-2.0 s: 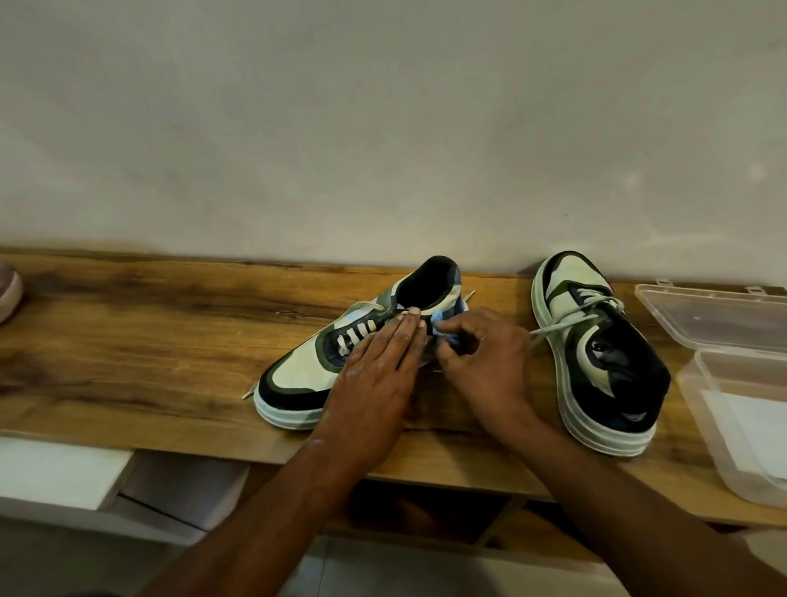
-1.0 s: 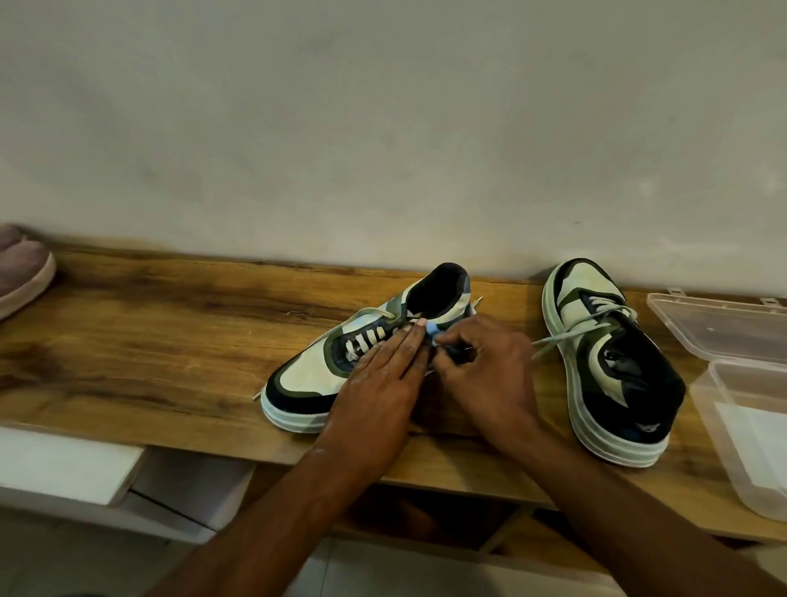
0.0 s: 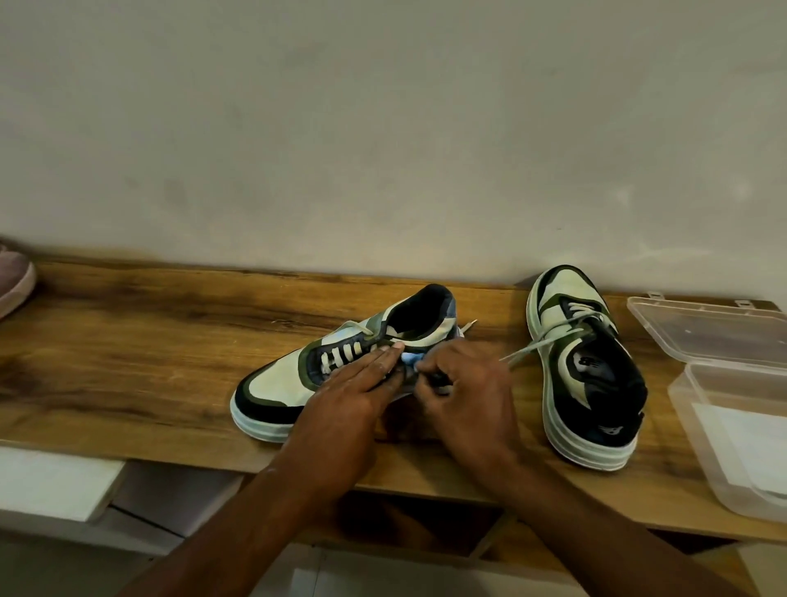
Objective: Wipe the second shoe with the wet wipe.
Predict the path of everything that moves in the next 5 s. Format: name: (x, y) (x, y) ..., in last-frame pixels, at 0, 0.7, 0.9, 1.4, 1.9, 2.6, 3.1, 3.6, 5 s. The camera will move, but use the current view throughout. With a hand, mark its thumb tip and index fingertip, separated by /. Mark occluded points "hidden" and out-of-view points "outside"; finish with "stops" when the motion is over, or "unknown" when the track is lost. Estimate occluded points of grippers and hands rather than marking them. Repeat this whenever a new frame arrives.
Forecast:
green, white and black sneaker: (341, 362) (341, 361) (342, 360) (341, 360) (338, 355) (350, 350) (338, 344) (333, 347) (320, 351)
blue wet wipe: (413, 361) (439, 322) (455, 306) (453, 308) (459, 331) (473, 358) (513, 340) (487, 353) (440, 350)
green, white and black sneaker: (585, 367) (585, 367) (585, 367) (585, 367) (585, 367) (585, 359) (612, 364) (620, 364) (616, 374)
left hand: (365, 428)/(410, 356) (366, 417)/(409, 360) (369, 418)/(411, 362) (364, 422)/(407, 365) (356, 422)/(394, 372) (363, 419)/(392, 375) (350, 413)/(373, 365) (345, 406)/(370, 380) (395, 369)/(384, 352)
right hand: (420, 381)/(419, 373) (451, 339)/(450, 333) (462, 326)/(458, 318) (463, 325)/(460, 321) (459, 344)/(459, 333) (468, 369)/(476, 368) (504, 356)/(514, 350) (486, 364)/(487, 351) (431, 362)/(437, 357)

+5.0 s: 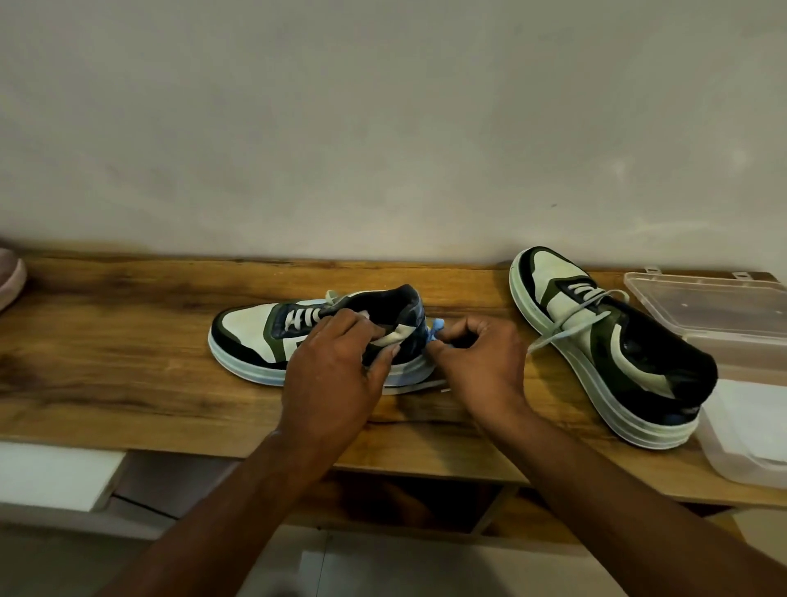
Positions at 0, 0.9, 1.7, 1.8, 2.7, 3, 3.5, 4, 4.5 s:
green, white and black sneaker: (314, 335) (309, 332) (311, 333) (311, 334) (308, 335) (309, 335) (341, 326) (346, 329) (353, 327)
blue wet wipe: (435, 330) (421, 339) (416, 311) (429, 330) (398, 310) (426, 306) (449, 327) (408, 355) (404, 342)
left hand: (390, 350)/(379, 334) (388, 350)/(378, 342) (388, 354)/(380, 347) (389, 354)/(381, 345) (382, 357)/(379, 349) (389, 362)/(383, 346) (387, 368)/(388, 350) (387, 382)/(337, 305) (384, 350)/(363, 326)
right hand: (427, 343)/(432, 337) (413, 356)/(419, 354) (422, 329)/(420, 323) (430, 348)/(428, 345) (409, 333)/(408, 330) (427, 328)/(424, 317) (454, 346)/(454, 337) (415, 374)/(411, 360) (411, 356)/(406, 340)

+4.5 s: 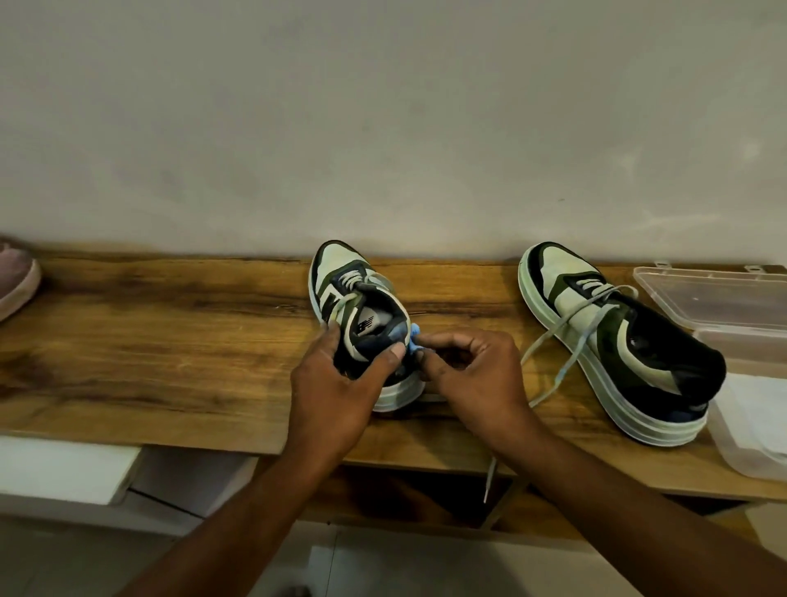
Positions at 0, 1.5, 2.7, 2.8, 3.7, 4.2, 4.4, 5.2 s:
green, white and black sneaker: (364, 324) (373, 319) (384, 316) stops
blue wet wipe: (414, 338) (409, 350) (422, 315) (439, 306) (386, 326) (428, 311) (417, 321) (416, 315)
left hand: (395, 346)/(373, 322) (384, 340)/(379, 316) (402, 352)/(393, 319) (402, 352)/(393, 314) (397, 358)/(391, 316) (405, 358)/(381, 309) (421, 377)/(383, 317) (421, 382)/(376, 317)
right hand: (421, 352)/(417, 336) (417, 368)/(415, 360) (429, 330)/(428, 319) (445, 318)/(446, 309) (405, 350)/(402, 338) (428, 334)/(428, 324) (421, 349)/(419, 337) (418, 339)/(418, 329)

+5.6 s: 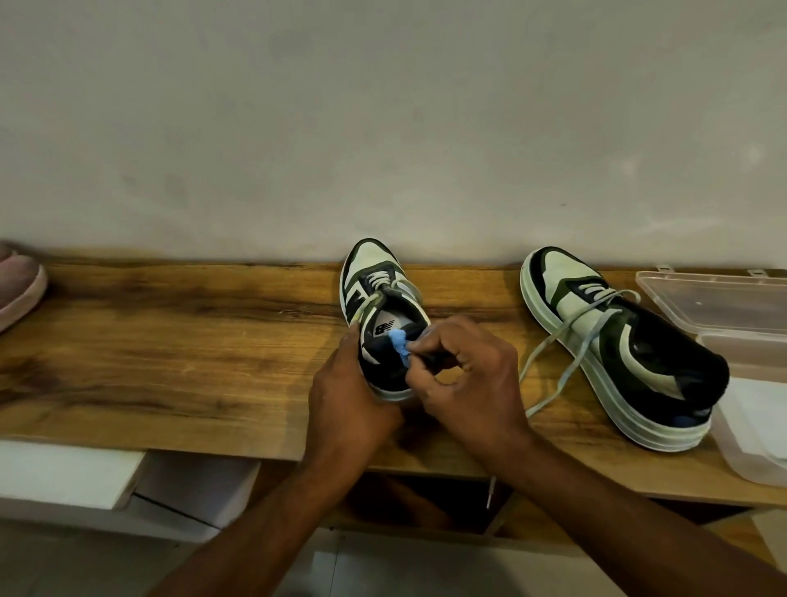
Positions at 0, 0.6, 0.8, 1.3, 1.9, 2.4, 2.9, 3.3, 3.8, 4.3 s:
green, white and black sneaker: (382, 319) (382, 321) (377, 328) (411, 336) (411, 321) (409, 318) (409, 318) (406, 321) stops
blue wet wipe: (400, 343) (431, 363) (416, 372) (422, 381) (390, 355) (396, 344) (393, 346) (427, 316) (431, 310) (440, 300)
left hand: (426, 386)/(385, 323) (429, 400)/(381, 324) (414, 371)/(372, 323) (388, 391)/(380, 332) (386, 389)/(360, 341) (382, 391)/(358, 343) (383, 391)/(356, 339) (385, 397)/(356, 339) stops
right hand: (416, 358)/(418, 349) (437, 375)/(435, 356) (420, 380)/(418, 366) (410, 385)/(419, 364) (393, 374)/(390, 357) (399, 366)/(395, 357) (395, 369)/(392, 358) (431, 333)/(432, 321) (438, 326)/(439, 311) (447, 315)/(450, 305)

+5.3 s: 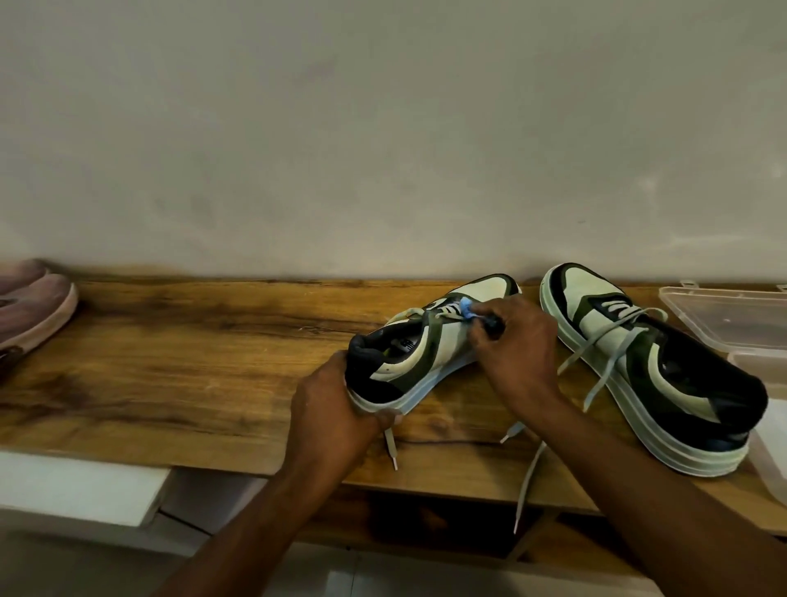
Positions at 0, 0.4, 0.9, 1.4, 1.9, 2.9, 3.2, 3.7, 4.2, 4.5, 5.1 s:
green, white and black sneaker: (430, 343) (429, 340) (423, 340) (423, 339) (421, 339) (427, 369) (425, 370) (424, 372) (422, 370) (422, 370) (426, 365)
blue wet wipe: (467, 309) (429, 321) (427, 355) (398, 389) (413, 375) (472, 327) (501, 312) (465, 325) (473, 336) (507, 333) (458, 363)
left hand: (403, 417)/(375, 356) (403, 417)/(374, 356) (390, 416)/(361, 358) (393, 413)/(364, 356) (394, 411)/(363, 352) (386, 415)/(362, 361) (380, 415)/(360, 359) (381, 412)/(358, 356) (377, 411)/(358, 358) (380, 408)/(358, 354) (380, 405)/(360, 353)
right hand: (473, 324)/(470, 304) (444, 344)/(434, 323) (431, 379)/(428, 368) (401, 416)/(394, 408) (411, 404)/(404, 393) (485, 339)/(472, 324) (517, 322)/(504, 317) (480, 340)/(464, 336) (487, 354)/(474, 341) (517, 353)/(503, 342) (458, 395)/(446, 382)

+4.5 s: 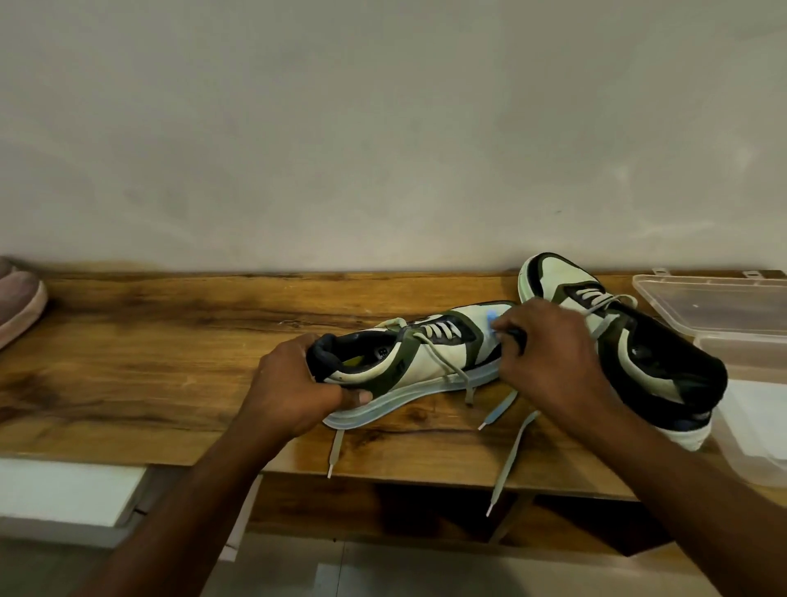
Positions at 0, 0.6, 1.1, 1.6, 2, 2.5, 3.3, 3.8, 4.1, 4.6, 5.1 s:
green, white and black sneaker: (412, 359) (415, 354) (413, 344) (411, 318) (430, 325) (441, 325) (422, 322) (421, 321) (419, 323) (420, 320) (421, 317)
blue wet wipe: (494, 320) (447, 351) (502, 293) (372, 353) (398, 354) (428, 361) (406, 328) (385, 344) (419, 322) (403, 330) (386, 339)
left hand: (370, 398)/(347, 346) (371, 395)/(349, 344) (369, 371)/(357, 344) (365, 343)/(356, 353) (376, 346)/(339, 351) (400, 356)/(367, 328) (391, 355)/(356, 298) (383, 372)/(376, 334) (397, 375)/(379, 340) (393, 372)/(377, 335) (395, 372)/(384, 338)
right hand: (505, 340)/(491, 329) (448, 382)/(436, 371) (508, 305)/(507, 285) (378, 380)/(374, 356) (410, 360)/(402, 341) (439, 370)/(429, 353) (419, 343)/(406, 320) (405, 389)/(382, 355) (436, 352)/(419, 323) (421, 370)/(400, 343) (401, 389)/(379, 362)

